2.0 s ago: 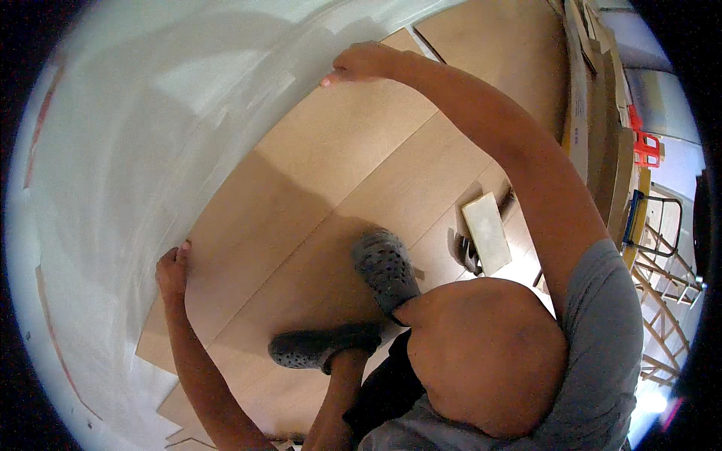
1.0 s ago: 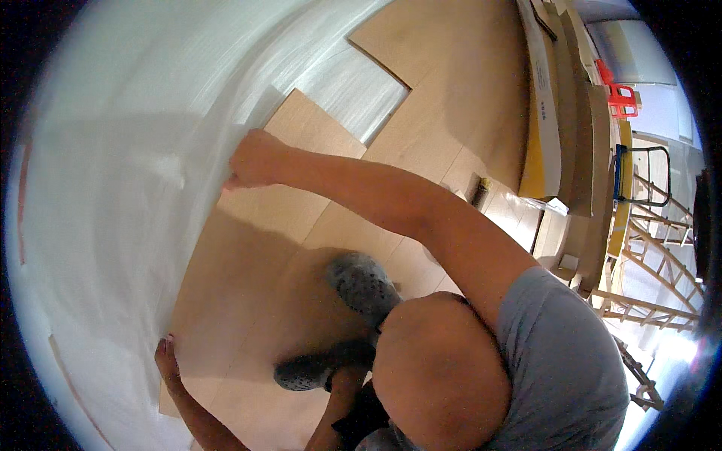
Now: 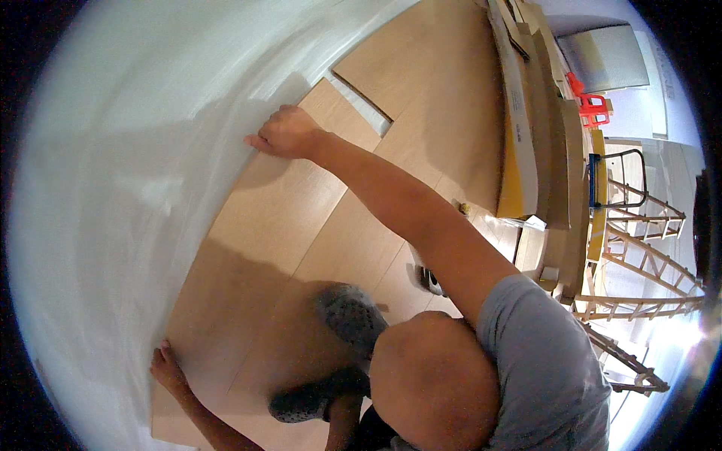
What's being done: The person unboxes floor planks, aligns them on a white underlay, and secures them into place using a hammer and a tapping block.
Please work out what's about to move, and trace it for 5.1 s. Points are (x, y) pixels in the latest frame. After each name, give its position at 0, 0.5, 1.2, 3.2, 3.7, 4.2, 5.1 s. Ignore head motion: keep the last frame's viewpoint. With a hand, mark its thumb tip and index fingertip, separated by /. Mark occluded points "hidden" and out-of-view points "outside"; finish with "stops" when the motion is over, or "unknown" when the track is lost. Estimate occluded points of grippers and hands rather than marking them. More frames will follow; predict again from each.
light wood floor plank: (259, 237) (263, 226) (224, 293) (226, 296) (203, 345) (179, 383) (148, 408)
left hand: (161, 343)/(164, 350) (167, 324)/(174, 342) (171, 327)/(175, 339) (227, 448)/outside (238, 447)/(223, 450) outside outside
right hand: (250, 142)/(279, 142) (268, 118)/(293, 118) (286, 109)/(281, 99) (291, 106)/(284, 97) (201, 218)/(204, 204) (174, 303)/(181, 279) (242, 442)/(231, 449)

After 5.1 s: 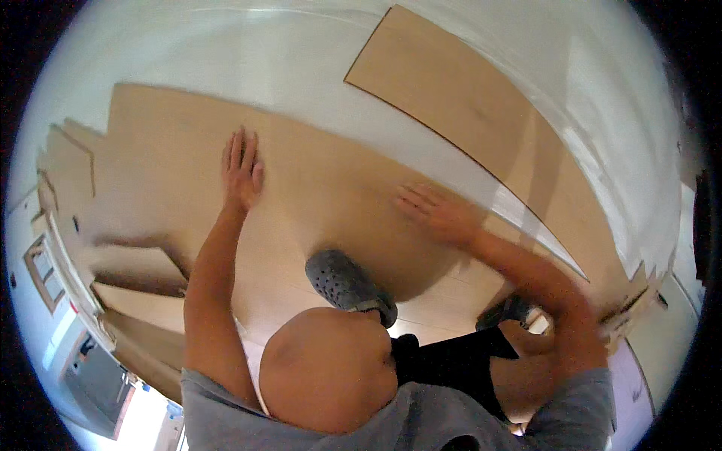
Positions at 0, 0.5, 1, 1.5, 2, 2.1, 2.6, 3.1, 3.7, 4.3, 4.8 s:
light wood floor plank: (282, 169) (282, 169) (282, 169) (282, 169) (282, 169) (282, 169) (282, 169) (265, 120) (252, 121) (250, 132) (249, 131)
left hand: (261, 159)/(255, 134) (271, 166)/(268, 141) (269, 152)/(264, 128) (253, 158)/(262, 135) (152, 166)/(152, 154) (178, 152)/(178, 139) (202, 80)/(207, 62) (215, 69)/(210, 69) (214, 66)/(210, 70) (217, 61)/(208, 78) (208, 58)/(205, 73)
right hand: (421, 220)/(401, 202) (411, 215)/(400, 196) (409, 221)/(404, 200) (503, 350)/(511, 360) (500, 328)/(512, 324) (502, 334)/(515, 332) (459, 332)/(477, 328) (339, 136)/(347, 116) (282, 103)/(317, 108) (292, 103)/(318, 112) (290, 94)/(318, 107)

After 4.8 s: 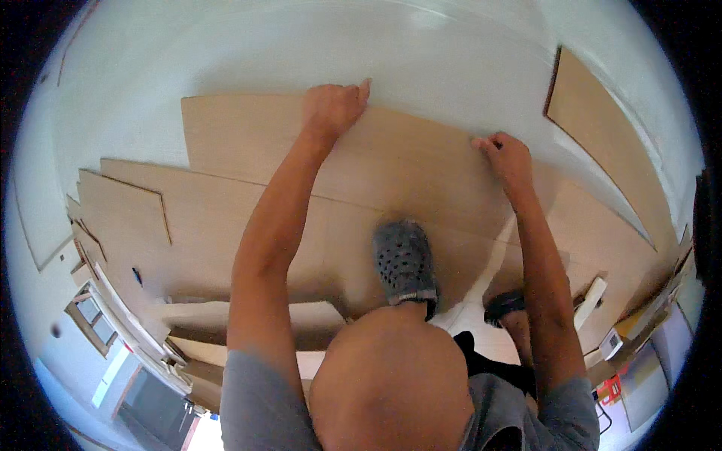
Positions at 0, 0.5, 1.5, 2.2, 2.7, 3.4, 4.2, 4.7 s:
light wood floor plank: (389, 160) (383, 154) (420, 160) (411, 151) (411, 151) (411, 151) (396, 133) (384, 134)
left hand: (365, 83)/(350, 99) (382, 91)/(367, 106) (356, 83)/(350, 73) (356, 211)/(361, 192) (341, 330)/(337, 315) (316, 355)/(313, 352) (236, 242)/(236, 243) (222, 89)/(209, 81)
right hand: (475, 131)/(491, 141) (482, 139)/(498, 152) (559, 98)/(548, 102) (616, 324)/(617, 325) (559, 302)/(564, 304) (558, 289)/(556, 290) (441, 86)/(450, 85) (250, 55)/(276, 51)

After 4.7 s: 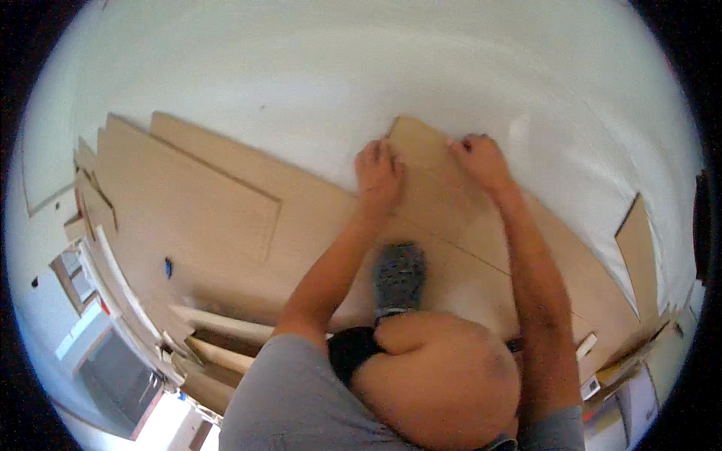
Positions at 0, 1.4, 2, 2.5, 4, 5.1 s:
light wood floor plank: (496, 231) (523, 228) (579, 319) (554, 372) (507, 428) (507, 428)
long cardboard plank box: (226, 344) (226, 344) (226, 344) (226, 344) (390, 390) (402, 399)
left hand: (397, 159)/(381, 141) (355, 63)/(336, 83) (390, 89)/(376, 100) (560, 198)/(537, 181) (491, 217)/(489, 200) (349, 209)/(341, 197)
right hand: (451, 149)/(466, 152) (522, 275)/(514, 268) (559, 328)/(544, 320) (515, 362)/(511, 352) (410, 381)/(410, 381) (417, 389)/(418, 392)

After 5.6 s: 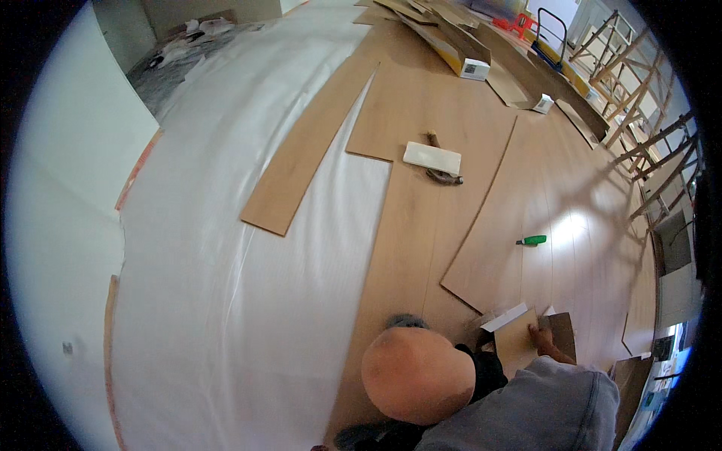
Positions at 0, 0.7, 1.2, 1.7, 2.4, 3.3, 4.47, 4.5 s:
light wood floor plank: (517, 347) (454, 294) (420, 304) (380, 256) (343, 244) (290, 243) (316, 304) (320, 307)
left hand: (316, 434)/(314, 435) (285, 377)/(279, 372) (405, 320)/(404, 315) (363, 267)/(363, 264) (379, 282)/(361, 274) (208, 338)/(208, 359) (257, 369)/(256, 388) (260, 368)/(258, 386)
right hand: (530, 337)/(534, 324) (431, 207)/(436, 218) (371, 235)/(378, 226) (417, 326)/(417, 304) (446, 270)/(442, 247) (356, 170)/(354, 162) (327, 235)/(336, 235) (321, 216)/(329, 214)

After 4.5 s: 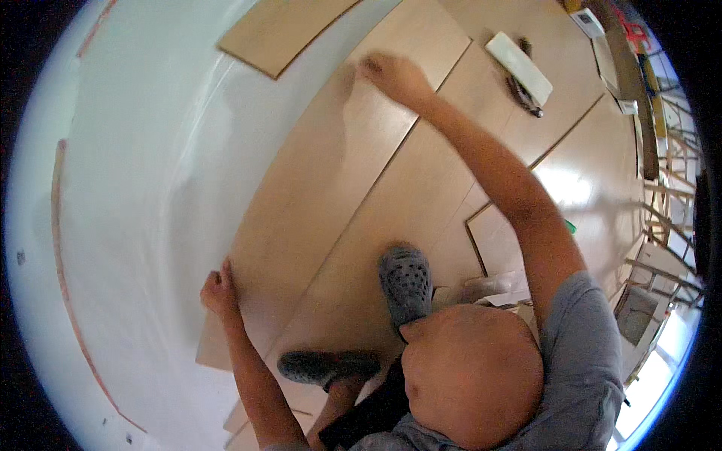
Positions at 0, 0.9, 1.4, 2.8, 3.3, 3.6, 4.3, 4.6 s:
light wood floor plank: (316, 186) (300, 235) (295, 241) (308, 221) (320, 205) (324, 185) (317, 210) (311, 224)
left hand: (227, 266)/(224, 288) (217, 312)/(220, 322) (216, 313)/(221, 320) (212, 316)/(215, 321) (215, 312)/(219, 324) (220, 289)/(226, 301) (238, 270)/(238, 284) (244, 275)/(241, 280)
right hand: (358, 70)/(368, 71) (293, 142)/(319, 123) (289, 147)/(307, 132) (267, 188)/(267, 175) (275, 167)/(289, 160) (294, 124)/(311, 120) (315, 111)/(326, 102) (320, 109)/(333, 105)

